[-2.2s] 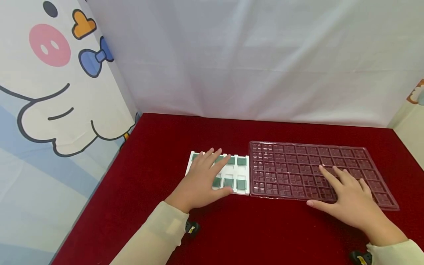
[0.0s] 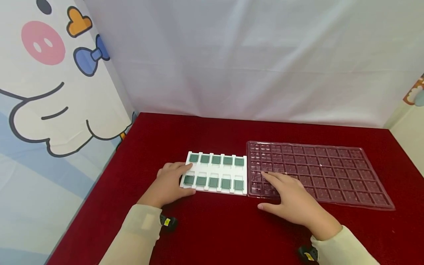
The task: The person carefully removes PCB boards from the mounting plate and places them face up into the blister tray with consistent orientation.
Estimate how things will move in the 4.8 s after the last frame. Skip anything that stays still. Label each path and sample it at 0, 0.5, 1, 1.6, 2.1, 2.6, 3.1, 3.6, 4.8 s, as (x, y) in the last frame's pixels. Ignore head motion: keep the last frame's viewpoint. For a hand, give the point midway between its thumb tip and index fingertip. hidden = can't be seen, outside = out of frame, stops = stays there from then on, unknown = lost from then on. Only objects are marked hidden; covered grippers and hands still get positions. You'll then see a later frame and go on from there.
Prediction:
small square green PCB board: (239, 185) (239, 185) (239, 185) (239, 185) (239, 185) (239, 185) (239, 185) (240, 185) (256, 184)
right hand: (254, 185) (240, 180) (235, 182) (232, 183) (232, 182) (232, 183) (232, 182) (232, 182) (249, 182)

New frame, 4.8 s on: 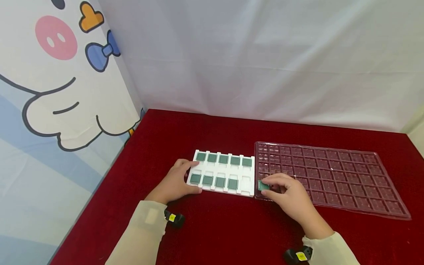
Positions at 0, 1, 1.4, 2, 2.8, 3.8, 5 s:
right hand: (256, 184) (257, 187) (257, 187) (257, 185) (237, 181) (227, 181) (227, 182)

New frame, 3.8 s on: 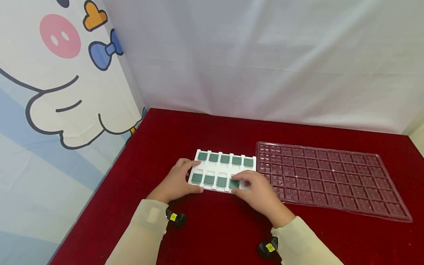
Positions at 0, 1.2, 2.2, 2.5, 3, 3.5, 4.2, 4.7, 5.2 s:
small square green PCB board: (235, 184) (235, 184) (241, 185) (246, 185) (253, 188) (263, 190) (277, 190) stops
right hand: (228, 181) (228, 182) (234, 182) (238, 183) (244, 186) (252, 188) (266, 187) (271, 188) (270, 188)

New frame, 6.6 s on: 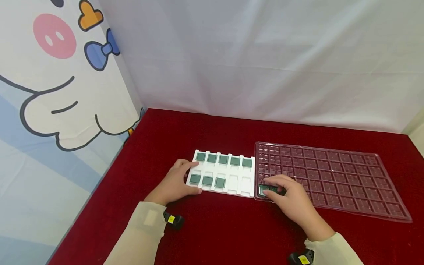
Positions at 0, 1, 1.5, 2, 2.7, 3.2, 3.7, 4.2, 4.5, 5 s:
right hand: (258, 182) (234, 181) (225, 181) (218, 179) (216, 180) stops

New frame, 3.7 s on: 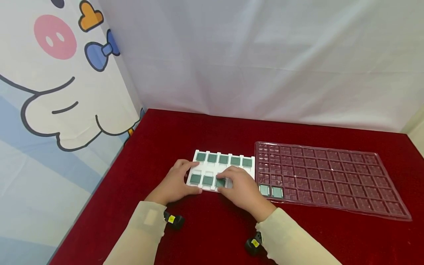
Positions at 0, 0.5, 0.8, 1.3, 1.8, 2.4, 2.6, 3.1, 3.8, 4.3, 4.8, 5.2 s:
small square green PCB board: (221, 183) (221, 182) (221, 182) (222, 184) (226, 186) (234, 187) (237, 187) (244, 188) (256, 190) (264, 190) (276, 190) (284, 193)
right hand: (214, 180) (214, 180) (214, 180) (215, 181) (219, 183) (227, 183) (230, 184) (236, 185) (246, 186) (255, 186) (265, 186) (273, 188)

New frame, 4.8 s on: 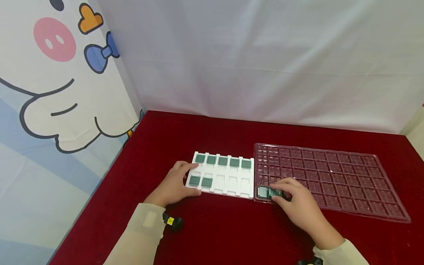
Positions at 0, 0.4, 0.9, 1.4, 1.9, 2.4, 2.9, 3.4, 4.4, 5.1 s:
small square green PCB board: (276, 192) (283, 194) (289, 195) stops
right hand: (265, 188) (272, 190) (277, 190) (279, 190) (280, 191) (280, 191) (277, 189) (266, 187) (242, 184) (229, 182)

